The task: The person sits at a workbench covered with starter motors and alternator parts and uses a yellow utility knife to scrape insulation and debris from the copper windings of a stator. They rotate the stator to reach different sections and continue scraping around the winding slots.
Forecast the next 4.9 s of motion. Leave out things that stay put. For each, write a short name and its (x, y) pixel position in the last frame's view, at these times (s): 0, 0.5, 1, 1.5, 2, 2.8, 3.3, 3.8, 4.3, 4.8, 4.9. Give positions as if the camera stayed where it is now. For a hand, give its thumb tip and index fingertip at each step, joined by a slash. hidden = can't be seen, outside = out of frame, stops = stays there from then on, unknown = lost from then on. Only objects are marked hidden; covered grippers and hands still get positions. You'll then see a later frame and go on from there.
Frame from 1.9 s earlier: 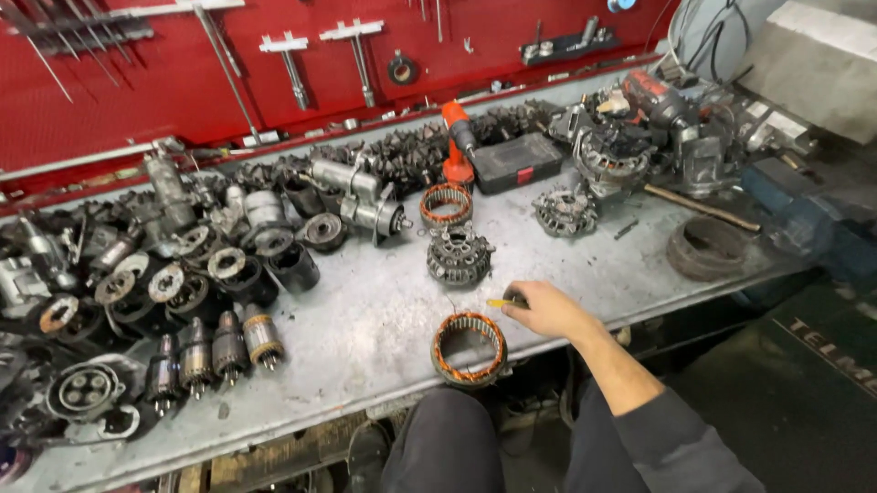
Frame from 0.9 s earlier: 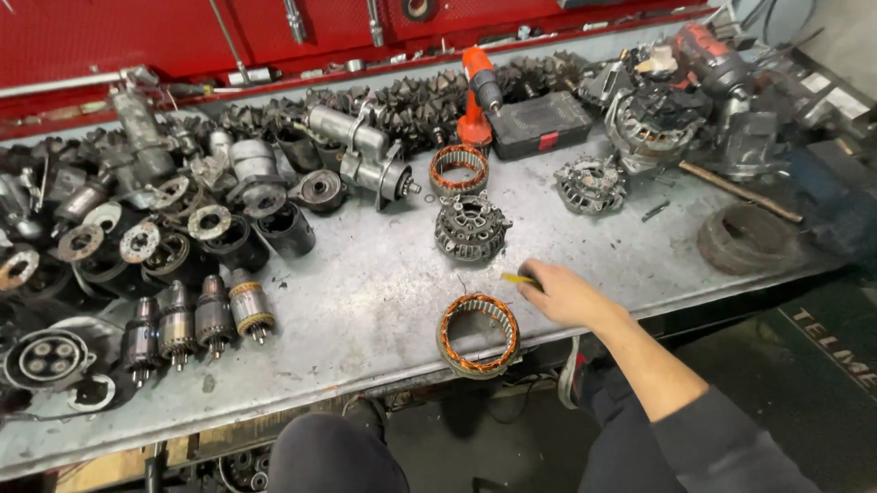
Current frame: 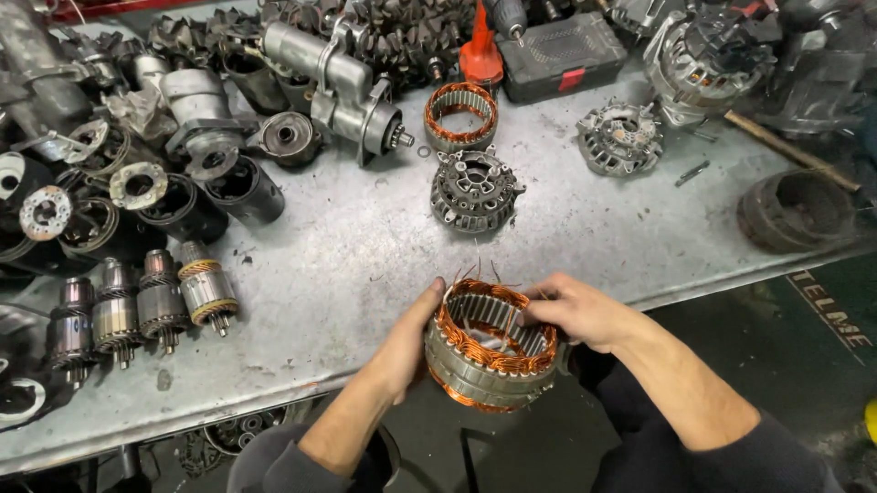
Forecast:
large copper-wound stator with wire leads: (491, 348) (521, 392) (498, 361) (441, 319) (450, 309) (454, 327) (462, 339) (470, 338) (471, 334) (449, 326) (449, 322)
yellow utility knife: hidden hidden hidden (507, 299) (502, 263) (506, 294) (507, 309) (501, 306) (500, 304) (496, 311) (492, 309)
left hand: (438, 283)/(466, 293) (492, 470)/(493, 313) (509, 423)/(460, 292) (466, 343)/(391, 292) (408, 275)/(416, 266) (409, 275)/(420, 273) (441, 285)/(428, 280) (472, 320)/(446, 308) (472, 304)/(461, 301) (446, 281)/(439, 269) (441, 280)/(434, 275)
right hand: (526, 317)/(507, 316) (510, 337)/(476, 314) (493, 306)/(465, 313) (489, 273)/(472, 291) (488, 272)/(478, 272) (495, 345)/(485, 279) (493, 373)/(489, 293) (486, 375)/(490, 294) (483, 373)/(486, 293) (449, 355)/(475, 301) (448, 351)/(477, 302)

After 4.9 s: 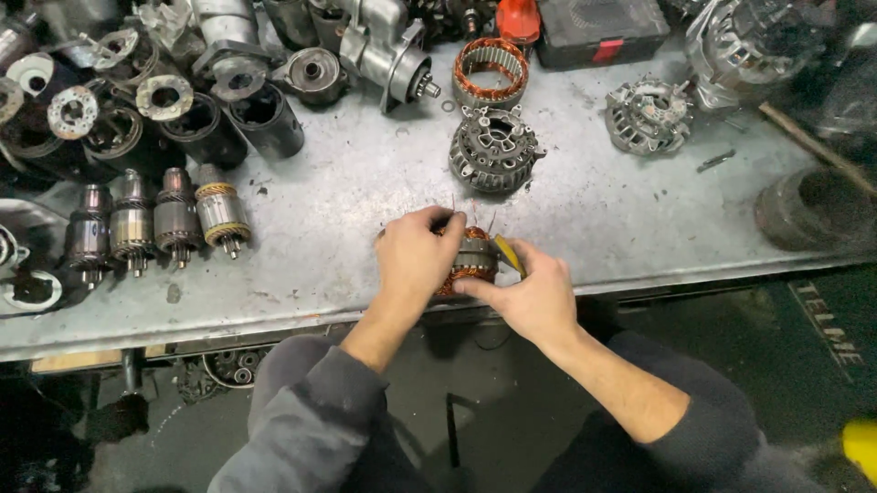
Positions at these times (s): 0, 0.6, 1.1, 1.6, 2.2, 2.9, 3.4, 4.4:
large copper-wound stator with wire leads: (466, 260) (477, 279) (475, 293) (476, 289) (472, 301) (484, 286) (485, 276) (489, 287)
yellow utility knife: (508, 253) (510, 236) (540, 225) (545, 217) (529, 235) (524, 231) (529, 223) (534, 219)
left hand: (462, 221)/(455, 218) (493, 275)/(483, 267) (493, 277)/(492, 268) (480, 262)/(479, 240) (479, 272)/(473, 265) (492, 253)/(485, 255) (490, 235)/(485, 235) (498, 261)/(495, 258)
right hand: (461, 287)/(494, 247) (498, 243)/(493, 239) (506, 244)/(505, 234) (511, 249)/(519, 241) (503, 253)/(509, 250) (533, 245)/(528, 248) (538, 238)/(524, 240) (525, 243)/(546, 252)

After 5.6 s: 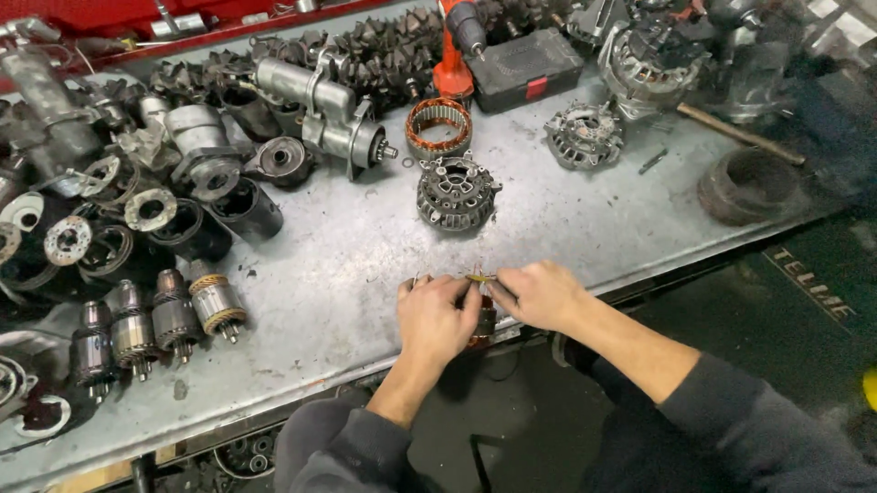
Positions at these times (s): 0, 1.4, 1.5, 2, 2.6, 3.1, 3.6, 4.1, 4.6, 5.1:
large copper-wound stator with wire leads: (477, 316) (469, 319) (468, 322) (468, 319) (485, 324) (486, 321) (488, 323) (492, 322) (426, 315) (423, 315)
yellow utility knife: (484, 278) (535, 238) (533, 238) (525, 241) (500, 279) (508, 280) (508, 286) (510, 283) (514, 270) (512, 253)
left hand: (474, 290)/(471, 288) (476, 282)/(474, 264) (476, 282)/(477, 265) (481, 283)/(483, 272) (489, 291)/(485, 291) (490, 284)/(486, 288) (495, 283)/(486, 292) (499, 286)/(489, 296) (487, 291)/(476, 306) (484, 294)/(475, 306)
right hand: (498, 271)/(517, 274) (535, 230)/(518, 242) (535, 230)/(516, 242) (524, 239)/(513, 252) (509, 284)/(535, 286) (516, 273)/(544, 278) (513, 275)/(544, 281) (521, 276)/(552, 282) (522, 276)/(549, 282) (511, 276)/(535, 279)

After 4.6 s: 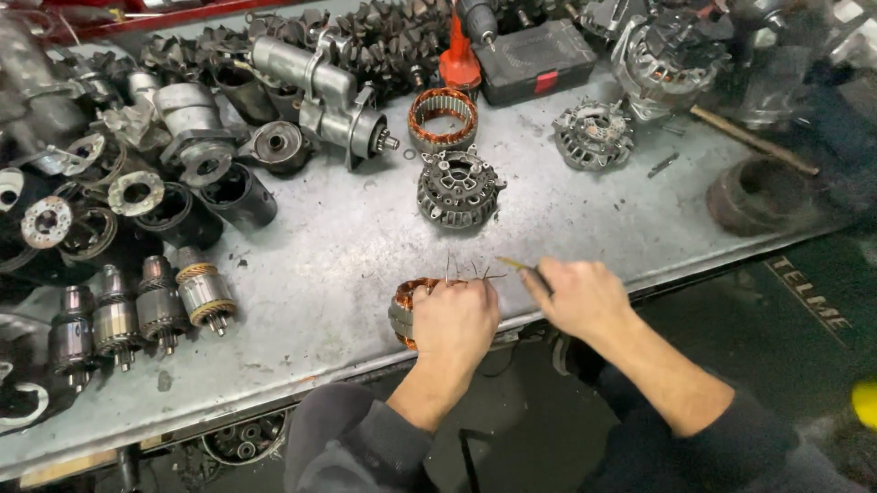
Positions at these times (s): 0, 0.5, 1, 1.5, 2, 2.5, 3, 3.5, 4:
large copper-wound stator with wire leads: (425, 311) (421, 310) (419, 309) (414, 310) (409, 311) stops
yellow utility knife: (517, 266) (515, 248) (499, 276) (496, 269) (494, 250) (478, 265) (478, 260) (491, 237) (497, 227)
left hand: (489, 288)/(477, 302) (485, 290)/(475, 302) (486, 286)/(475, 300) (485, 283)/(469, 297) (477, 282)/(463, 297) (472, 280)/(456, 291) stops
right hand: (525, 272)/(552, 280) (514, 272)/(538, 275) (510, 290)/(533, 291) (503, 279)/(525, 282) (497, 269)/(519, 274) (488, 274)/(510, 273) (488, 273)/(509, 270) (494, 260)/(516, 263) (495, 251)/(517, 256)

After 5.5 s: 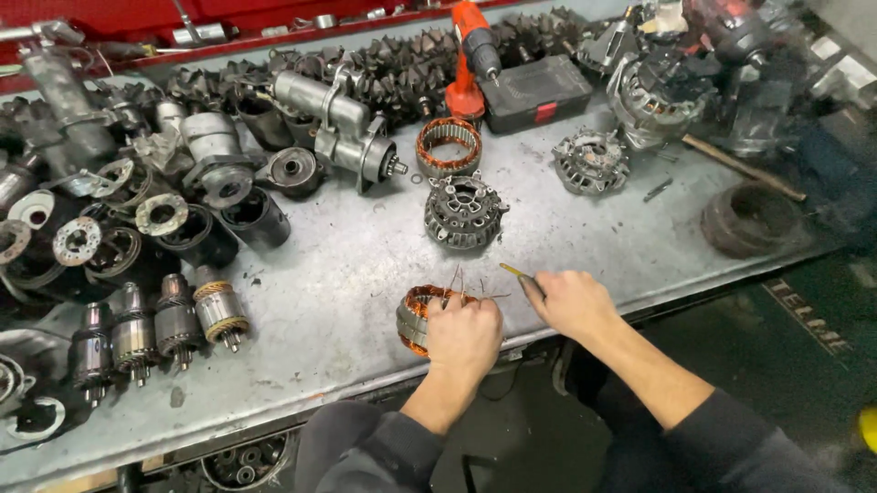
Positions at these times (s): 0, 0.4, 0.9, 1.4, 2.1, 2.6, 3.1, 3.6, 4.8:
large copper-wound stator with wire leads: (430, 319) (425, 320) (409, 310) (400, 317) (433, 318) (428, 332) (423, 322) (421, 320) (415, 315)
yellow utility knife: (517, 273) (500, 299) (492, 291) (464, 290) (472, 258) (466, 275) (456, 293) (456, 294) (431, 278)
left hand: (488, 316)/(482, 320) (487, 314)/(480, 321) (476, 302)/(463, 307) (460, 298)/(448, 296) (451, 290)/(442, 287) (437, 303)/(432, 298) (420, 285)/(419, 279) (428, 294)/(419, 280) (416, 290)/(418, 276)
right hand: (518, 296)/(538, 302) (516, 300)/(533, 303) (504, 287)/(525, 292) (476, 285)/(497, 288) (474, 273)/(496, 275) (468, 290)/(472, 281) (437, 327)/(449, 301) (434, 328)/(448, 289) (436, 279)/(449, 278)

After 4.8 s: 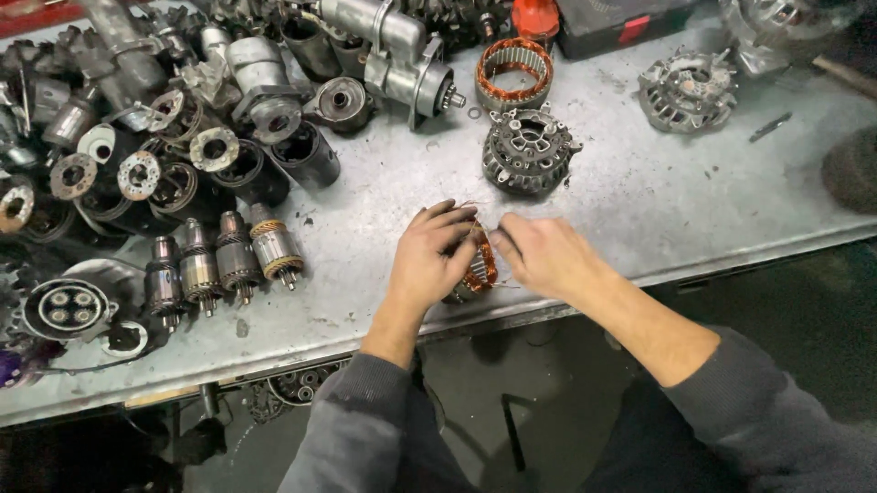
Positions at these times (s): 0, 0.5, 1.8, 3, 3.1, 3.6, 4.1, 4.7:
yellow utility knife: (486, 229) (493, 225) (483, 212) (501, 224) (525, 178) (510, 195) (496, 210) (502, 212)
right hand: (493, 230)/(507, 229) (493, 225)/(515, 228) (487, 228)/(509, 232) (515, 217)/(535, 221) (518, 210)/(538, 214) (510, 214)/(528, 216) (501, 217)/(516, 216) (507, 221)/(529, 221)

